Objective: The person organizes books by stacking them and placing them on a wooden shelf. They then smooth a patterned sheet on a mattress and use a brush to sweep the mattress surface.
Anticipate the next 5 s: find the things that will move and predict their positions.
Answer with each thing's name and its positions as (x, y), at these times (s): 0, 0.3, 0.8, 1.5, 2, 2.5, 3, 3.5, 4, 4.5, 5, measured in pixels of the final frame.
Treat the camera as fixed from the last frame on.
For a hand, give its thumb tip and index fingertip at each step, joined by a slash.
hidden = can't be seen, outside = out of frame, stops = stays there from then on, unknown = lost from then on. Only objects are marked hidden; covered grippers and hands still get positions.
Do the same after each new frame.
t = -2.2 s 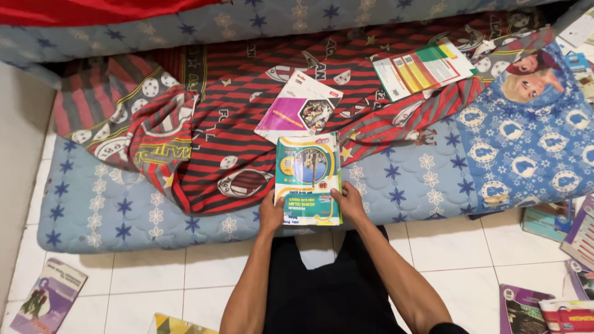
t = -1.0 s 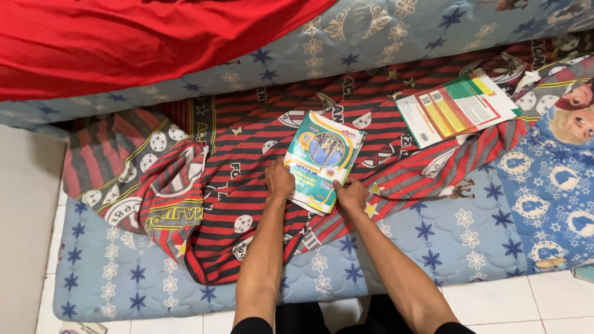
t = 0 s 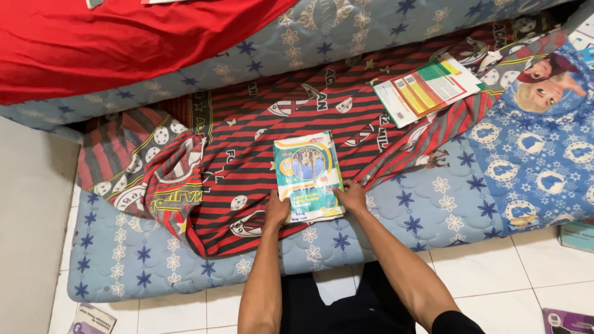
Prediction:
stack of books with teal cover: (308, 177) (315, 174) (317, 170) (317, 170) (317, 170) (317, 170) (317, 170) (317, 170) (317, 170) (324, 168) (324, 210)
orange Prakarya Kerajinan book: (429, 90) (429, 90) (427, 89) (366, 157) (339, 206) (316, 197) (314, 211) (309, 198) (325, 177) (326, 175) (328, 204)
left hand: (288, 199)/(280, 193) (295, 193)/(286, 192) (324, 189)/(312, 176) (332, 200)/(309, 175) (304, 217)/(308, 210) (280, 212)/(283, 205) (286, 229)/(287, 223) (268, 189)/(263, 183) (299, 150)/(300, 142) (312, 154)/(307, 139) (290, 199)/(275, 189)
right hand: (334, 190)/(341, 186) (363, 161)/(366, 160) (401, 127)/(399, 133) (372, 180)/(367, 182) (367, 193)/(378, 190) (356, 211)/(351, 200) (355, 210)/(353, 202) (341, 230)/(340, 232) (345, 215)/(344, 222) (347, 210)/(348, 213) (349, 212)/(355, 199)

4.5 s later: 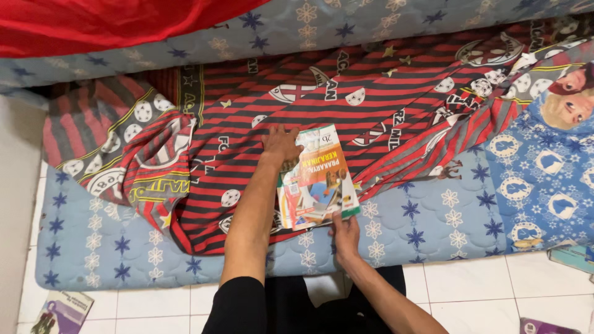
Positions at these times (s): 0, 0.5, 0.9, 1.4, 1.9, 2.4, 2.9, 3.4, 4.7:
stack of books with teal cover: (317, 178) (314, 227) (310, 260) (309, 279) (292, 263) (306, 269) (303, 284) (302, 291) (303, 286)
orange Prakarya Kerajinan book: (317, 176) (317, 204) (308, 223) (306, 230) (292, 219) (306, 223) (304, 239) stops
left hand: (302, 149)/(298, 131) (275, 197)/(259, 184) (271, 235)/(256, 236) (268, 245)/(274, 237) (270, 250)/(271, 237) (302, 261)/(306, 252) (273, 261)/(271, 254) (288, 264)/(283, 260) (267, 240)/(284, 238)
right hand: (336, 212)/(336, 214) (338, 215)/(346, 200) (338, 220)/(347, 200) (337, 223)/(343, 199) (344, 225)/(348, 205) (319, 243)/(318, 231) (323, 252)/(320, 240) (322, 241)/(323, 236) (326, 233)/(331, 224)

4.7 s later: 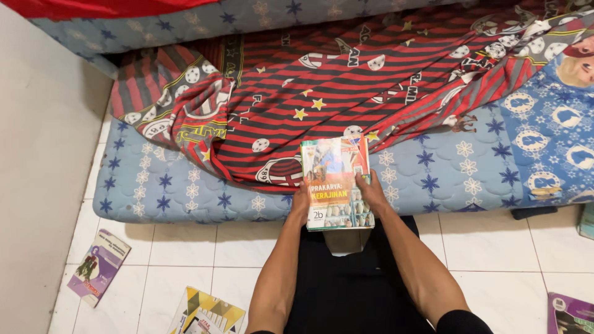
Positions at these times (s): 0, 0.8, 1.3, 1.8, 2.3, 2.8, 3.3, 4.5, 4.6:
stack of books with teal cover: (338, 184) (344, 190) (361, 201) (76, 134) outside outside hidden hidden hidden
orange Prakarya Kerajinan book: (337, 183) (345, 189) (361, 199) (58, 128) outside outside hidden hidden hidden
left hand: (303, 179)/(317, 182) (326, 177)/(328, 176) (288, 167)/(276, 141) outside unknown
right hand: (357, 174)/(361, 170) (375, 171)/(374, 169) (442, 83)/(430, 110) outside outside unknown

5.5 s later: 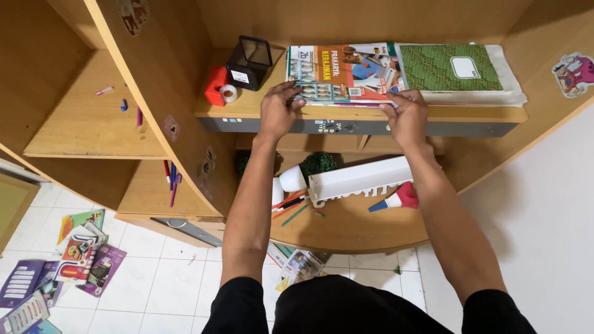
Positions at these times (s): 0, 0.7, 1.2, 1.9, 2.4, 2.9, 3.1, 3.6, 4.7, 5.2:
stack of books with teal cover: (343, 76) (307, 83) (307, 83) hidden hidden hidden hidden hidden hidden hidden
orange Prakarya Kerajinan book: (343, 72) (304, 79) (304, 79) hidden hidden hidden hidden hidden hidden hidden
left hand: (302, 102)/(300, 87) (257, 146)/(256, 122) (256, 320)/(254, 311) outside outside outside outside outside outside outside
right hand: (381, 105)/(388, 90) (356, 119)/(355, 109) (299, 191)/(302, 193) outside outside outside outside outside outside outside

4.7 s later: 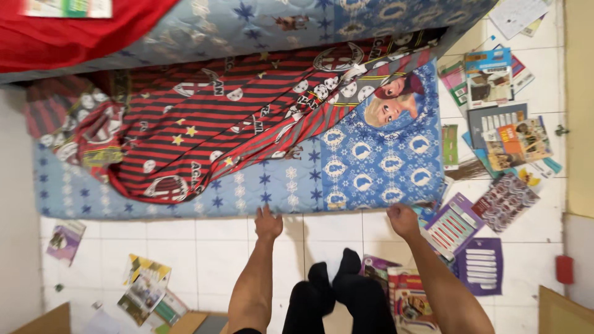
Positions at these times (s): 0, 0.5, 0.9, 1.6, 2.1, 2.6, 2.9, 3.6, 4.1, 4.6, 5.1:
red and black striped AC Milan sheet: (213, 121) (213, 121) (213, 121) (213, 121) (213, 121) (212, 102) (212, 108) (217, 117) (222, 122) (230, 126) (255, 135)
left hand: (280, 212)/(266, 202) (279, 172)/(261, 162) (279, 169)/(262, 160) (281, 170)/(263, 161) (279, 160)/(262, 154) (299, 136)/(286, 128) (322, 175)/(315, 173) (344, 205)/(345, 197) (353, 208)/(351, 202) (373, 213)/(372, 198) (395, 222)/(394, 218)
right hand: (385, 205)/(389, 205) (366, 164)/(378, 148) (364, 159)/(375, 144) (366, 160)/(378, 146) (365, 160)/(377, 144) (365, 156)/(376, 141) (364, 158)/(376, 143) (378, 134)/(376, 134) (403, 152)/(394, 141) (434, 163)/(424, 158) (461, 183)/(453, 182)

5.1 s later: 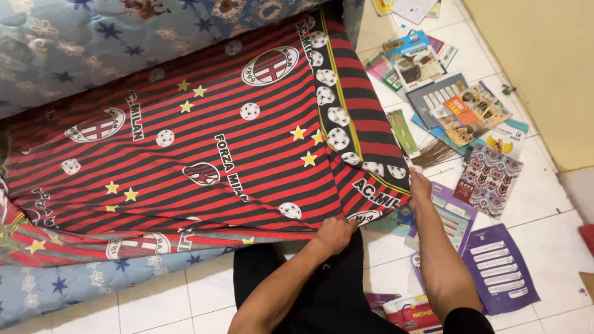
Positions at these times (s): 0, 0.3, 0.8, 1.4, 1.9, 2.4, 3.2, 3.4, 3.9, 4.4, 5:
red and black striped AC Milan sheet: (181, 172) (178, 166) (177, 160) (179, 168) (171, 186) (169, 167) (156, 182) (155, 189) (137, 197) (141, 191) (143, 190)
left hand: (351, 228)/(349, 224) (351, 226)/(359, 219) (321, 231)/(324, 221) (313, 226)/(316, 210) (312, 244)/(315, 238) (214, 222)/(210, 228) (160, 250)/(160, 255) (163, 290)/(163, 295) (178, 257)/(173, 247) (173, 261)/(175, 255) (169, 233)/(161, 231)
right hand: (412, 165)/(405, 169) (401, 168)/(395, 175) (399, 171)/(389, 178) (379, 160)/(391, 158) (386, 168)/(388, 164) (352, 175)/(374, 173) (235, 240)/(232, 236) (236, 254)/(232, 247) (249, 241)/(249, 221) (266, 221)/(268, 220) (254, 198)/(261, 185)

